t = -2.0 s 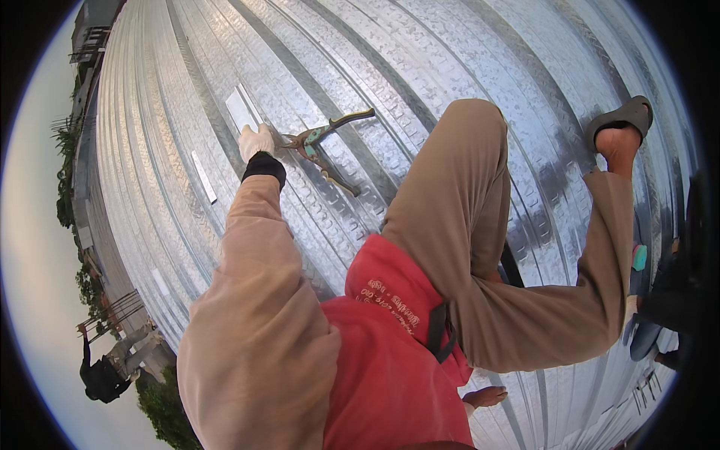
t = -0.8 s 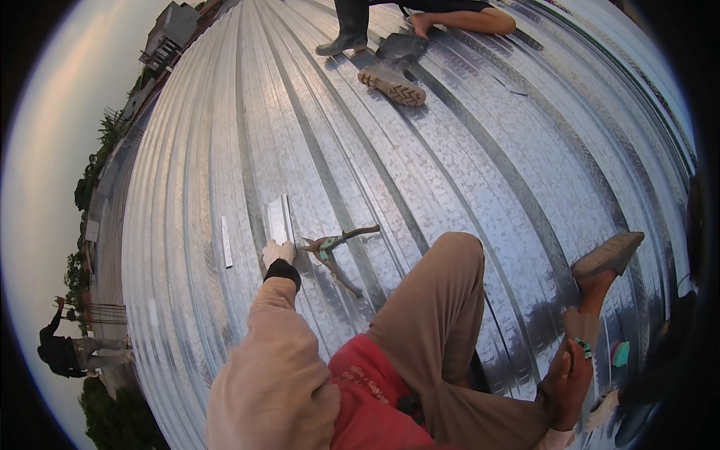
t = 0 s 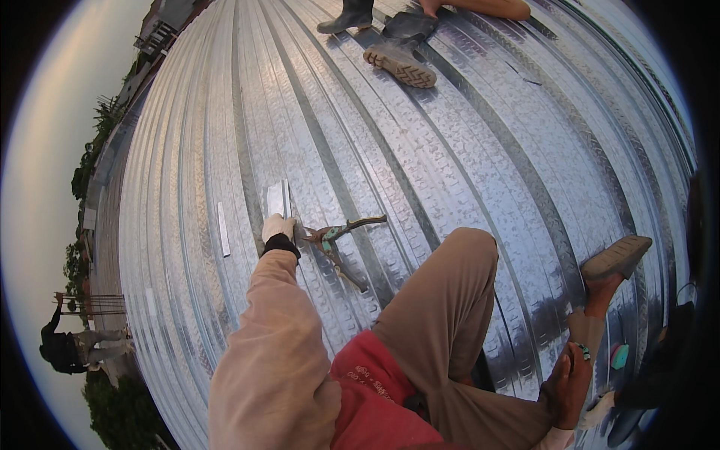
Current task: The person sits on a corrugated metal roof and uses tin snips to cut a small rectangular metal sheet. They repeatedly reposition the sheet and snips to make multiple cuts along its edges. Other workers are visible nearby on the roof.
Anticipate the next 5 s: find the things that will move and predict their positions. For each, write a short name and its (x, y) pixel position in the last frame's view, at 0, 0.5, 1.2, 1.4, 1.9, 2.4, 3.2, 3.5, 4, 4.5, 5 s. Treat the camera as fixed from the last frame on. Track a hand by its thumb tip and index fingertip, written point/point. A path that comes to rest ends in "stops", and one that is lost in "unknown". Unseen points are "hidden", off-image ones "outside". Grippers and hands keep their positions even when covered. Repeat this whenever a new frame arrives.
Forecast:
small rectangular metal sheet: (279, 206) (274, 205) (261, 164) (320, 145) (436, 183) (433, 188) stops
teal and yellow tin snips: (331, 236) (331, 236) (331, 236) (331, 236) (331, 236) (331, 236) (320, 254) (341, 201) (495, 379) (474, 341) (516, 312)
left hand: (293, 220)/(282, 223) (290, 216)/(279, 210) (267, 170)/(258, 165) (325, 158)/(316, 146) (432, 210)/(437, 192) (324, 220)/(326, 204) (304, 262)/(305, 252) (311, 216)/(315, 198) (479, 352)/(505, 350) (458, 316)/(476, 313) (507, 310)/(510, 254)
right hand: (569, 357)/(572, 347) (566, 360)/(572, 348) (564, 359)/(568, 347) (565, 359)/(569, 347) (564, 363)/(570, 349) (565, 362)/(570, 347) (555, 367)/(563, 349) (554, 360)/(561, 339) (553, 368)/(523, 330) (465, 384)/(479, 336) (498, 367)/(500, 322)

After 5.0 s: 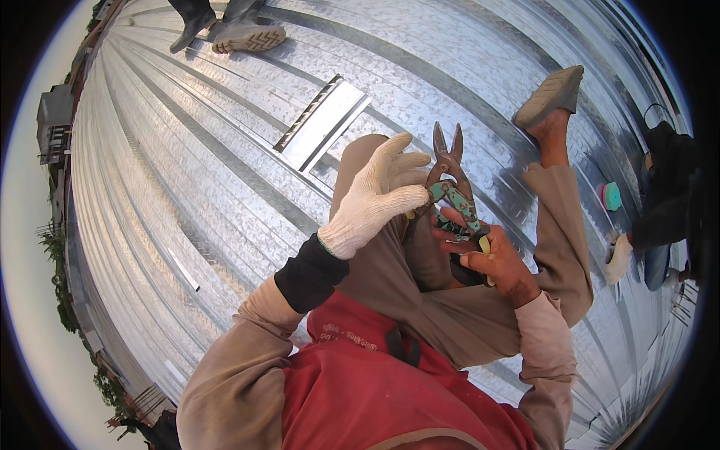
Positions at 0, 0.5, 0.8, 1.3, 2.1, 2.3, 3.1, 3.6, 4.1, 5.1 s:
small rectangular metal sheet: (322, 124) (322, 124) (322, 124) (325, 115) (305, 36) (386, 27) (426, 65) (426, 68) (424, 80) (430, 86)
teal and yellow tin snips: (452, 196) (484, 177) (476, 176) (522, 187) (507, 182) (510, 180) (480, 185) (481, 185) (479, 184) (470, 189)
left hand: (428, 197)/(411, 142) (497, 202)/(473, 168) (492, 200)/(476, 170) (328, 140)/(322, 112) (317, 67)/(315, 46) (394, 50)/(390, 29) (433, 90)/(430, 62) (431, 87)/(430, 63) (414, 76)/(420, 69) (428, 99)/(431, 95)
right hand: (465, 261)/(445, 214) (460, 231)/(479, 190) (456, 229)/(471, 190) (498, 211)/(495, 201) (490, 214)/(485, 202) (492, 214)/(487, 201) (464, 234)/(469, 215) (466, 229)/(472, 226) (463, 231)/(470, 226) (457, 238)/(464, 215)

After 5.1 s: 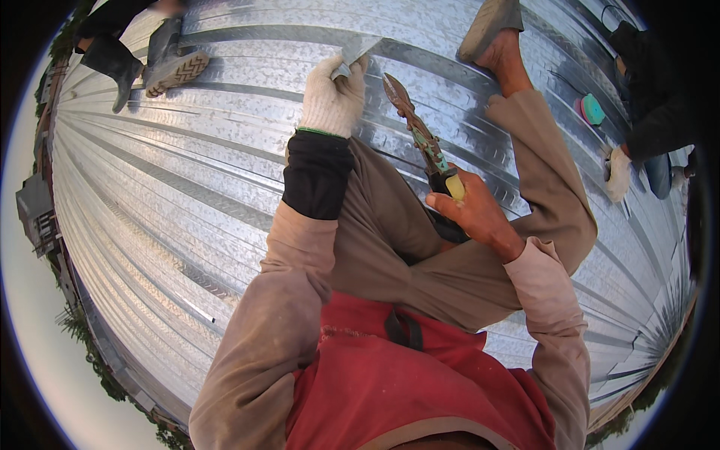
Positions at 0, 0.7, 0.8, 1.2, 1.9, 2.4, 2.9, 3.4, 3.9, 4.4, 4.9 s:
small rectangular metal sheet: (356, 53) (351, 44) (351, 41) (353, 35) (356, 36) (359, 38) (365, 47) (355, 52) (347, 45) (339, 38) (423, 49)
teal and yellow tin snips: (429, 145) (429, 144) (430, 143) (433, 143) (436, 140) (437, 138) (441, 135) (449, 129) (441, 133) stops
left hand: (355, 67)/(359, 62) (349, 53)/(350, 40) (351, 54)/(351, 38) (356, 54)/(354, 35) (358, 51)/(359, 37) (360, 54)/(363, 37) (362, 66)/(369, 53) (341, 58)/(344, 56) (337, 58)/(345, 50) (343, 57)/(346, 47) (368, 58)/(378, 47)
right hand: (429, 201)/(432, 174) (430, 199)/(431, 172) (430, 199)/(433, 174) (431, 194)/(440, 180) (432, 192)/(444, 183) (432, 190)/(445, 184) (434, 187)/(447, 184) (438, 183)/(447, 181) (435, 187)/(443, 181) (435, 185)/(448, 184) (437, 182)/(448, 187)

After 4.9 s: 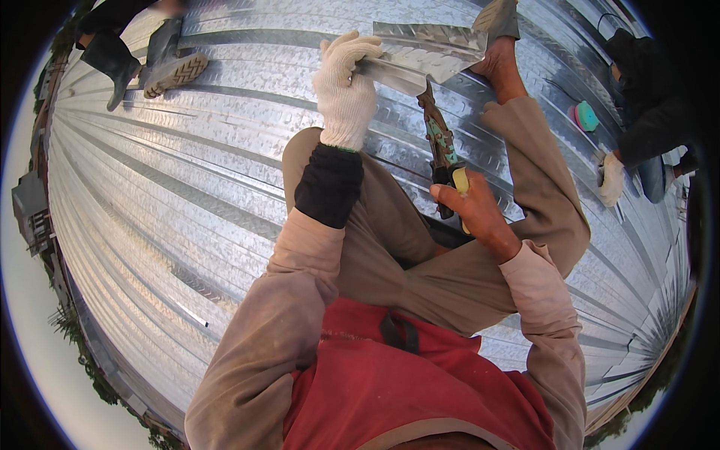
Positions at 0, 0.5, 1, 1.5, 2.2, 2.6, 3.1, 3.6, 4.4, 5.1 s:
small rectangular metal sheet: (422, 56) (419, 81) (416, 79) (421, 55) (365, 49) (360, 37) (389, 46) (397, 50) (386, 50) (378, 48)
teal and yellow tin snips: (440, 137) (446, 154) (447, 154) (444, 136) (433, 141) (443, 131) (434, 143) (441, 140) (447, 130) (442, 131)
left hand: (367, 64)/(377, 53) (380, 64)/(390, 50) (387, 57)/(338, 28) (383, 69)/(387, 47) (357, 68)/(337, 57) (350, 61)/(335, 37) (370, 64)/(366, 40) (376, 65)/(374, 43) (369, 65)/(365, 45) (363, 65)/(361, 46)
right hand: (433, 187)/(443, 192) (433, 190)/(444, 194) (434, 187)/(444, 194) (435, 185)/(443, 190) (430, 191)/(442, 195) (435, 185)/(444, 153) stops

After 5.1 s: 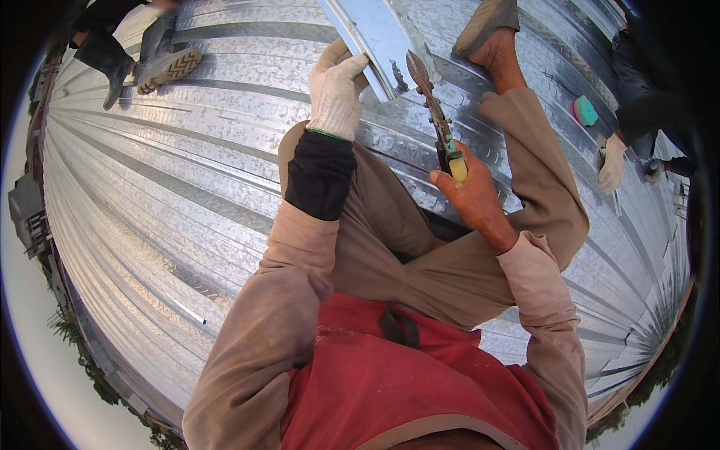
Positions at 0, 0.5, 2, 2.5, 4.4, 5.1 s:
small rectangular metal sheet: (376, 39) (382, 43) (387, 43) (382, 43) (381, 61) (381, 61)
left hand: (361, 57)/(358, 38) (363, 58)/(361, 39) (368, 60)/(367, 42) (365, 60)/(363, 42) (419, 70)/(439, 75) (416, 67)/(438, 71)
right hand: (432, 176)/(445, 146) (437, 175)/(444, 174) (430, 174)/(441, 175) (435, 168)/(438, 167) (434, 183)/(435, 157) (436, 175)/(440, 147)

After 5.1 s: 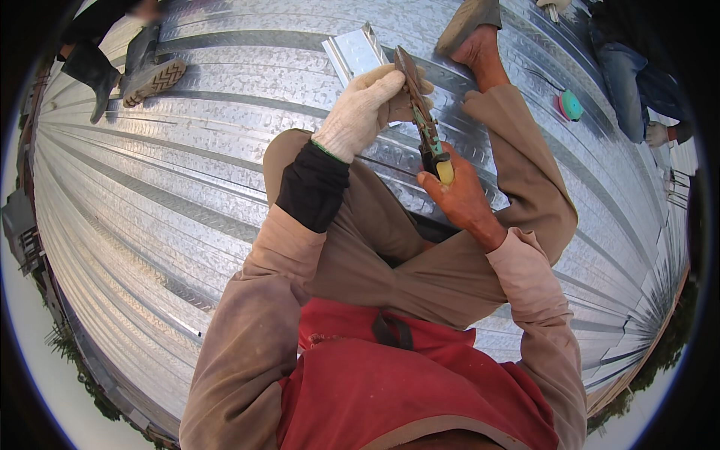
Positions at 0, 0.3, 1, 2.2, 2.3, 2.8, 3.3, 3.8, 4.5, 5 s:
left hand: (397, 70)/(419, 73) (400, 73)/(420, 75) (406, 76)/(425, 84) (414, 88)/(426, 93) (414, 88)/(425, 94) (410, 88)/(425, 92) (413, 91)/(426, 93) (413, 89)/(427, 93) (413, 97)/(424, 100) (411, 96)/(424, 102)
right hand: (421, 178)/(425, 149) (420, 180)/(423, 150) (433, 187)/(418, 160) (439, 173)/(430, 160) (437, 173)/(429, 160) (437, 171)/(430, 157) (430, 172)/(424, 161) (435, 170)/(429, 161) (443, 166)/(436, 157) (440, 161)/(436, 154)

